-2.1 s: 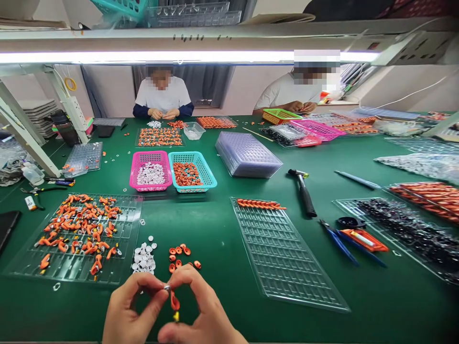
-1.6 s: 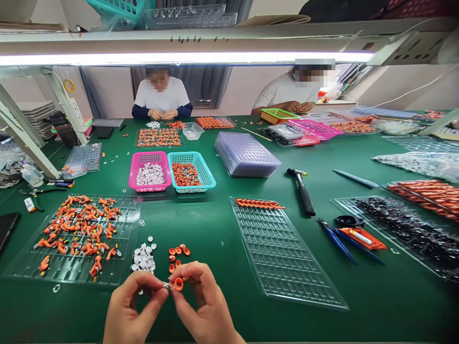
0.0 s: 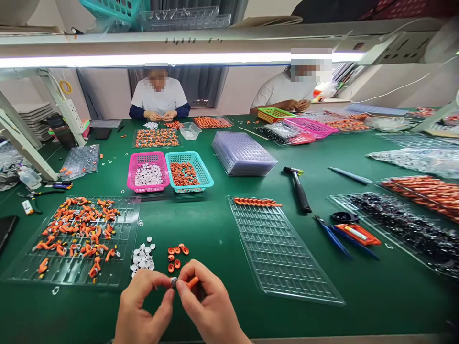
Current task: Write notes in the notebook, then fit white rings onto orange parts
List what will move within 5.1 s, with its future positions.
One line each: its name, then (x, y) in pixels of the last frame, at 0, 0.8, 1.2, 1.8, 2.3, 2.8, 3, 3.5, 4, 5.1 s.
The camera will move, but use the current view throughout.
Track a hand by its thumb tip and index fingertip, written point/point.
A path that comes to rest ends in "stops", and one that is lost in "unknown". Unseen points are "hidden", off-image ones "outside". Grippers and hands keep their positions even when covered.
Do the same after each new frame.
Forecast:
orange curved earhook body: (186, 283) (186, 281) (177, 285) (199, 280) (204, 281) (198, 273) (196, 273) (187, 293) (195, 291) (190, 289)
small white ring: hidden hidden hidden hidden hidden hidden (146, 239) (157, 256) (175, 283) (176, 289)
left hand: (169, 288)/(174, 292) (167, 280)/(174, 291) (165, 281)/(171, 290) (150, 252)/(150, 257) (148, 238)/(150, 243) (145, 236)/(149, 239) (147, 238)/(152, 242) (170, 279)/(176, 270) (176, 289)/(179, 285) (173, 294)/(180, 287)
right hand: (178, 281)/(183, 293) (179, 275)/(182, 290) (175, 275)/(180, 285) (195, 272)/(199, 281) (194, 273)/(196, 282) (187, 269)/(190, 279) (183, 271)/(189, 280) (182, 293)/(179, 302) (187, 289)/(186, 299) (182, 289)/(187, 299)

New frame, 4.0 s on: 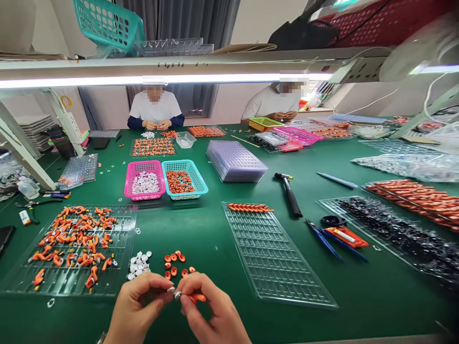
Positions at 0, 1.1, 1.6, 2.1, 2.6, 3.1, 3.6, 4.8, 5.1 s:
orange curved earhook body: (191, 297) (186, 296) (187, 295) (187, 305) (178, 298) (180, 297) (182, 290) (205, 290) (204, 288)
small white ring: (171, 290) (172, 296) (172, 299) (172, 302) (173, 294) (173, 285) (176, 289) (193, 285) (192, 284)
left hand: (172, 296)/(174, 292) (169, 301)/(176, 293) (173, 306)/(179, 300) (171, 303)/(168, 294) (168, 297)/(176, 282) (173, 293)/(174, 284) (175, 294)/(177, 295) (167, 253)/(169, 256) (169, 257)/(170, 261)
right hand: (182, 295)/(181, 305) (178, 296)/(183, 305) (174, 298)/(175, 300) (174, 302)/(176, 307) (180, 297)/(170, 291) (184, 299)/(180, 293) (182, 296)/(178, 291) (199, 283)/(199, 292) (198, 282)/(199, 293)

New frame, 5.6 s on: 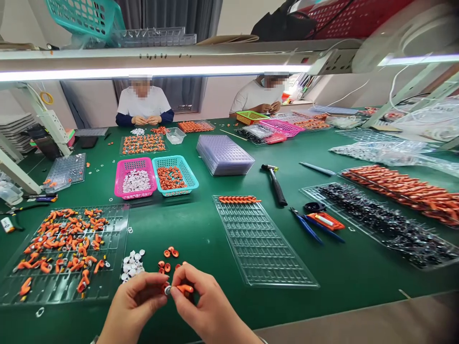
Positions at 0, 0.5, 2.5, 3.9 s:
orange curved earhook body: (181, 289) (177, 290) (183, 300) (175, 304)
right hand: (172, 289)/(179, 297) (172, 289)/(175, 298) (162, 295)/(173, 302) (175, 307)/(165, 302)

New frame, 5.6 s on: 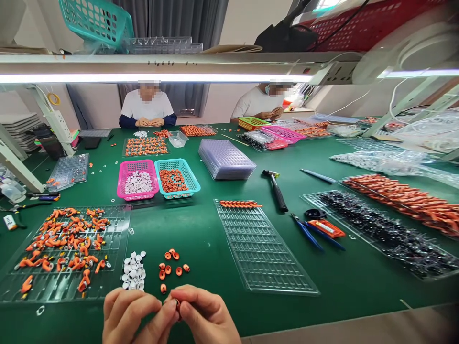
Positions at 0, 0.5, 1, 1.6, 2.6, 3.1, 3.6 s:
orange curved earhook body: (177, 309) (177, 314) (176, 310) (174, 312) (175, 315) (172, 304) (174, 300)
small orange cap: hidden hidden hidden (173, 304) (167, 297) (165, 294) (165, 286)

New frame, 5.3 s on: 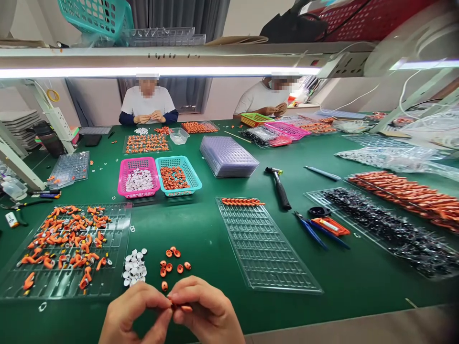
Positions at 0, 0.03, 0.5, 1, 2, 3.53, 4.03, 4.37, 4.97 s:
orange curved earhook body: (181, 308) (183, 309) (183, 313) (185, 308) (171, 302) (171, 303) (176, 302) (181, 299) (179, 302)
small orange cap: (173, 306) (174, 307) (173, 309) (174, 310) hidden (169, 300) (174, 300) (180, 296) (177, 300)
right hand: (170, 317)/(171, 303) (170, 318)/(171, 305) (172, 328)/(174, 313) (175, 319)/(180, 305) (177, 316)/(165, 301) (175, 305)/(173, 305) (181, 308)/(178, 306) (189, 306)/(184, 304) (184, 312)/(178, 309)

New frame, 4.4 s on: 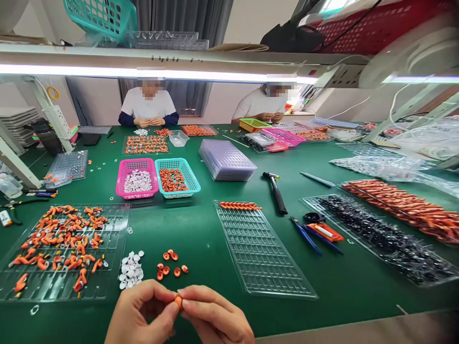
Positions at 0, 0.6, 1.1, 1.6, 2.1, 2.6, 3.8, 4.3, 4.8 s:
orange curved earhook body: (179, 303) (176, 307) (178, 310) (177, 310) (175, 314) (176, 315) (180, 343) outside outside
right hand: (187, 311)/(182, 308) (181, 317)/(176, 314) (185, 317)/(177, 317) (185, 317)/(177, 317) (182, 314)/(176, 312) (183, 319)/(177, 316) (177, 335)/(183, 342) outside outside/(192, 336)

